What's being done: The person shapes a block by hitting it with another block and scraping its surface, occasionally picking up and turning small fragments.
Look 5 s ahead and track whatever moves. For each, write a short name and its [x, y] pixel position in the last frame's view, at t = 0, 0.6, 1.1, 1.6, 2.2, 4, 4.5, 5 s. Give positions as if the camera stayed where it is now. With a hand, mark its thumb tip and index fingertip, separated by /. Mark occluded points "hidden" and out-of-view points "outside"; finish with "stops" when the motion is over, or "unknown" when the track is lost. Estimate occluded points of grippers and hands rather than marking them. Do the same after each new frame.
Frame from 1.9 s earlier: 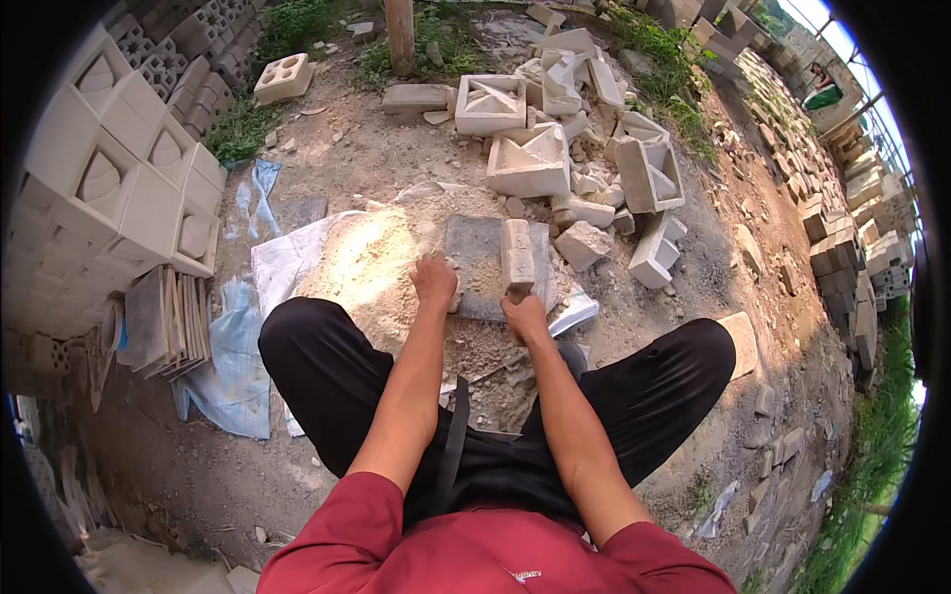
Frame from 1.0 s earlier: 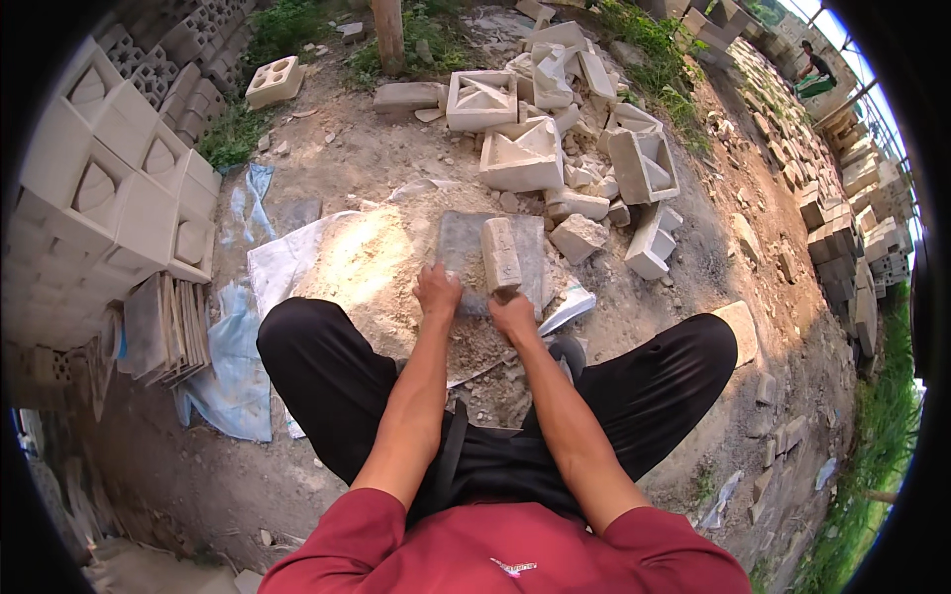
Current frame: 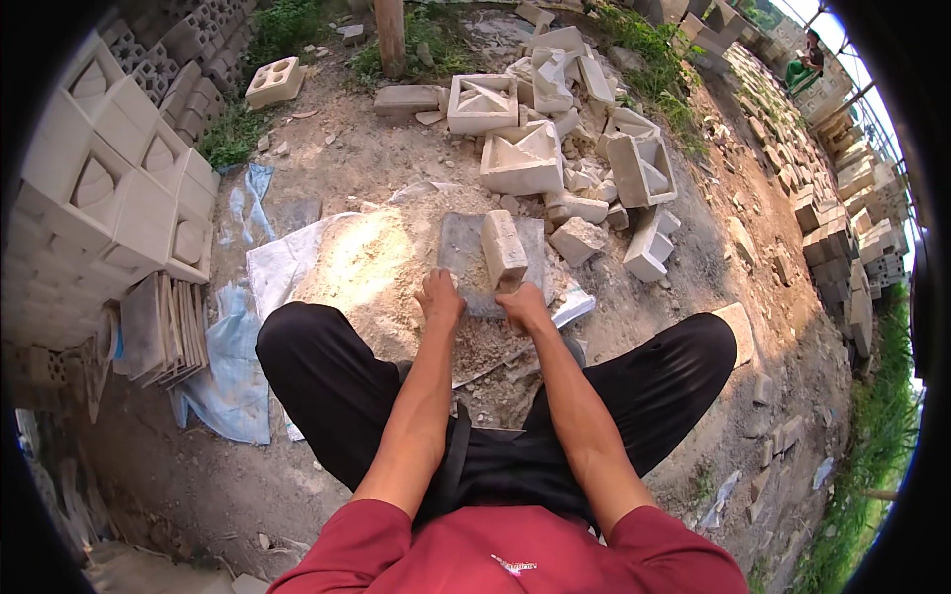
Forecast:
wooden block mallet: [504, 251] [485, 247] [505, 253] [492, 247] [481, 244] [510, 245] [461, 268] [518, 219]
pale concrete fragment: [452, 281] [452, 283] [455, 282] [448, 282] [450, 282] [458, 284] [385, 259] [393, 275]
left hand: [461, 298]/[446, 271] [459, 301]/[446, 274] [464, 299]/[449, 273] [462, 303]/[440, 268] [463, 304]/[440, 267] [472, 307]/[445, 268] [410, 260]/[369, 254] [416, 277]/[372, 262]
right hand: [498, 295]/[513, 293] [483, 293]/[496, 287] [499, 297]/[516, 293] [492, 294]/[504, 290] [477, 290]/[491, 286] [505, 290]/[521, 288] [470, 321]/[488, 307] [504, 265]/[517, 268]

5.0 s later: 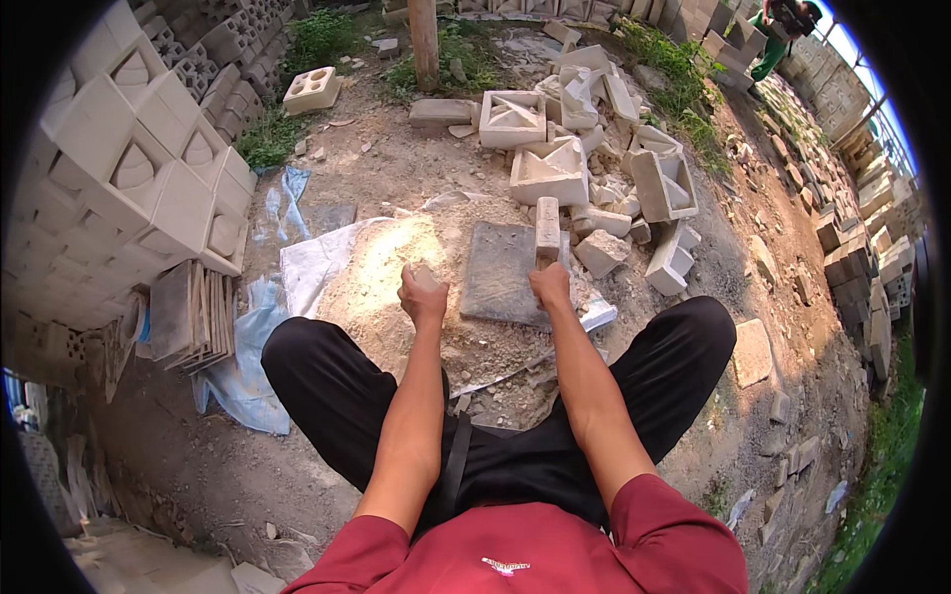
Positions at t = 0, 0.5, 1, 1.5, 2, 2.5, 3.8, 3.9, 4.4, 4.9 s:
wooden block mallet: [547, 230] [550, 246] [542, 247] [542, 242] [527, 252] [528, 264] [524, 267] [528, 260] [530, 251] [520, 253]
pale concrete fragment: [425, 278] [475, 273] [502, 286] [500, 285] [498, 285] [506, 284] [504, 283] [502, 283] [497, 288] [491, 288]
left hand: [447, 280]/[405, 264] [485, 292]/[465, 257] [505, 299]/[489, 273] [497, 296]/[490, 273] [499, 297]/[491, 276] [502, 298]/[495, 279] [503, 297]/[494, 282] [502, 296]/[492, 281] [500, 300]/[486, 282] [498, 304]/[480, 284]
right hand: [532, 274]/[545, 277] [534, 289]/[543, 296] [535, 296]/[547, 291] [531, 291]/[544, 282] [523, 301]/[537, 289] [528, 304]/[543, 294] [531, 314]/[543, 303] [531, 307]/[543, 298] [523, 301]/[535, 295] [517, 306]/[529, 297]

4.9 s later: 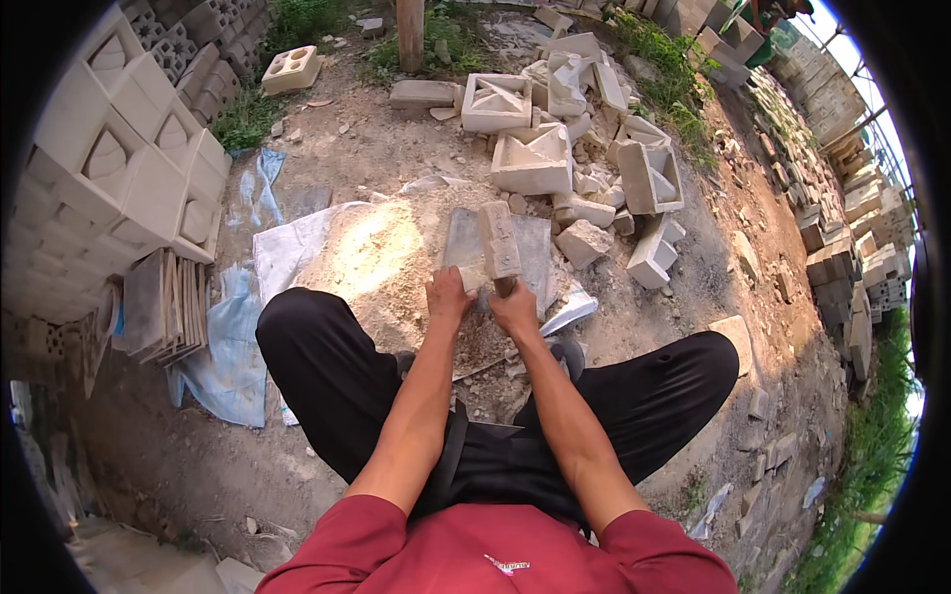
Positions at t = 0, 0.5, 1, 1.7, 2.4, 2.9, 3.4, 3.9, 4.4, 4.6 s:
wooden block mallet: [499, 245] [503, 249] [504, 258] [520, 242] [493, 245] [482, 235] [503, 256] [521, 252] [508, 242] [501, 255]
left hand: [475, 296]/[457, 276] [476, 297]/[459, 277] [481, 290]/[467, 274] [477, 291]/[463, 275] [469, 295]/[448, 276] [461, 298]/[438, 279] [465, 297]/[444, 278] stops
right hand: [494, 299]/[507, 290] [497, 299]/[511, 291] [505, 306]/[519, 298] [506, 294]/[520, 287] [491, 296]/[506, 287] [479, 289]/[491, 284] [499, 303]/[513, 296] [511, 298]/[525, 298] [502, 291]/[516, 291] [495, 302]/[511, 298]

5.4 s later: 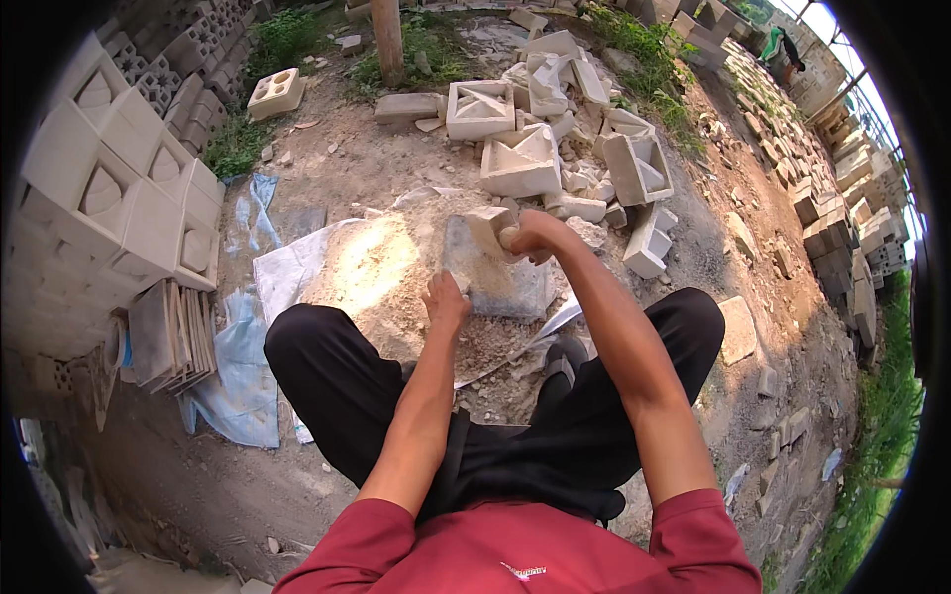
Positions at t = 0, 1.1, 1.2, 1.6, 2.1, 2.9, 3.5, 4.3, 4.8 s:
wooden block mallet: [492, 233] [483, 223] [478, 238] [468, 204] [475, 240] [465, 214] [469, 229] [463, 245] [469, 215]
left hand: [462, 298]/[447, 279] [445, 175]/[422, 147] [442, 173]/[418, 144] [403, 182]/[378, 159] [405, 186]/[380, 164] [409, 183]/[385, 157] [416, 188]/[395, 163] [418, 194]/[396, 168] [425, 206]/[407, 176]
right hand: [512, 254]/[524, 249] [477, 203]/[489, 199] [474, 220]/[483, 214] [464, 169]/[477, 171] [461, 204]/[475, 203] [448, 178]/[471, 172] [455, 202]/[472, 196] [454, 216]/[470, 213] [458, 188]/[473, 186]

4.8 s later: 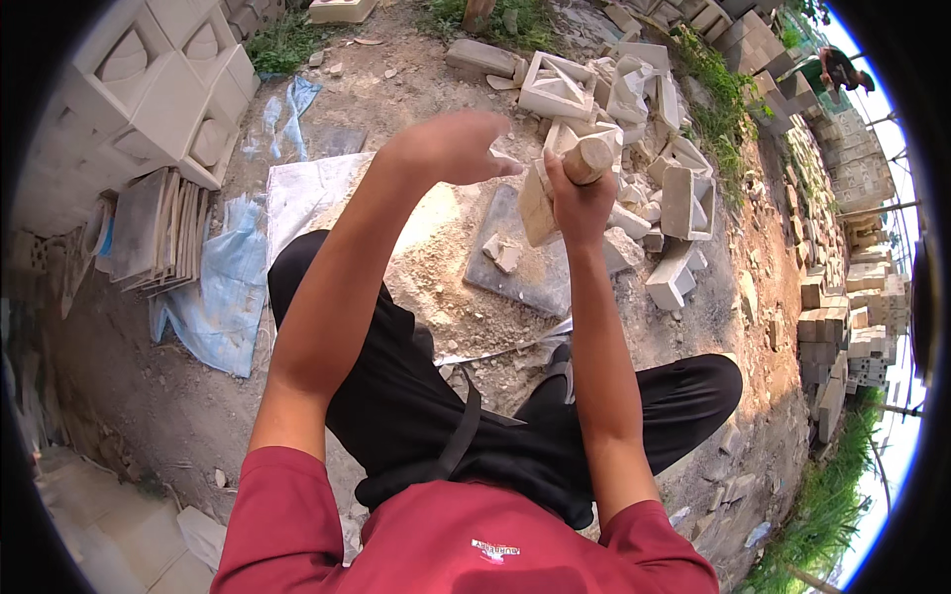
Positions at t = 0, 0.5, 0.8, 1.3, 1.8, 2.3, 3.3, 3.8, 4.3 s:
wooden block mallet: [547, 199] [548, 216] [529, 229] [588, 229] [585, 245] [592, 248] [605, 268] [596, 265] [533, 252]
pale concrete fragment: [502, 252] [502, 252] [502, 252] [502, 252] [512, 262] [508, 259] [491, 242] [467, 215] [479, 200]
left hand: [517, 175]/[500, 134] [520, 172]/[506, 131] [523, 175]/[511, 136] [503, 231]/[493, 209] [514, 270]/[502, 248] [503, 280]/[507, 261] [492, 251]/[478, 239] [487, 219]/[470, 214] [494, 204]/[479, 203]
right hand: [546, 167]/[561, 171] [551, 179]/[561, 184] [527, 204]/[539, 205] [575, 196]/[586, 193] [575, 221]/[589, 209] [586, 229]/[601, 220] [617, 289]/[623, 287] [576, 304]/[595, 311] [529, 300]/[551, 294]

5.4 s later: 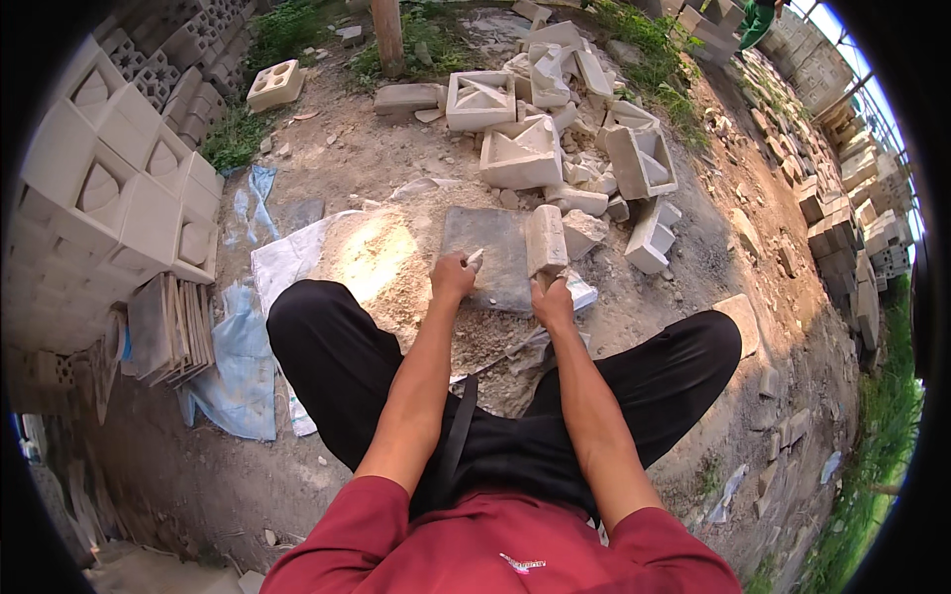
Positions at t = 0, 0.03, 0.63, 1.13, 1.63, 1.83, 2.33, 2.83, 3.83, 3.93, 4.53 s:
wooden block mallet: [545, 244] [544, 244] [505, 240] [494, 255] [499, 252] [493, 238] [493, 247] [495, 251] [498, 283] [494, 265] [485, 241]
pale concrete fragment: [474, 260] [479, 260] [481, 263] [476, 264] [478, 264] [473, 268] [474, 266] [476, 263] [437, 252] [432, 248] [444, 258]
broken concrete chunk: [436, 291] [436, 291] [436, 291] [436, 291] [436, 291] [436, 291] [436, 291] [436, 291] [453, 281] stops
left hand: [474, 263]/[465, 262] [477, 263]/[468, 264] [476, 267]/[473, 266] [470, 268]/[473, 266] [471, 268]/[473, 267] [471, 266]/[468, 265] [470, 267]/[472, 266] [477, 266]/[471, 268] [443, 256]/[432, 257] [441, 253]/[430, 254] [449, 265]/[441, 262]
right hand: [532, 283]/[556, 282] [531, 285]/[554, 283] [501, 290]/[520, 288] [501, 299]/[521, 289] [502, 298]/[520, 289] [496, 290]/[516, 282] [498, 292]/[516, 286] [501, 296]/[521, 288] [521, 322]/[534, 302] [514, 311]/[527, 294] [493, 289]/[514, 280]

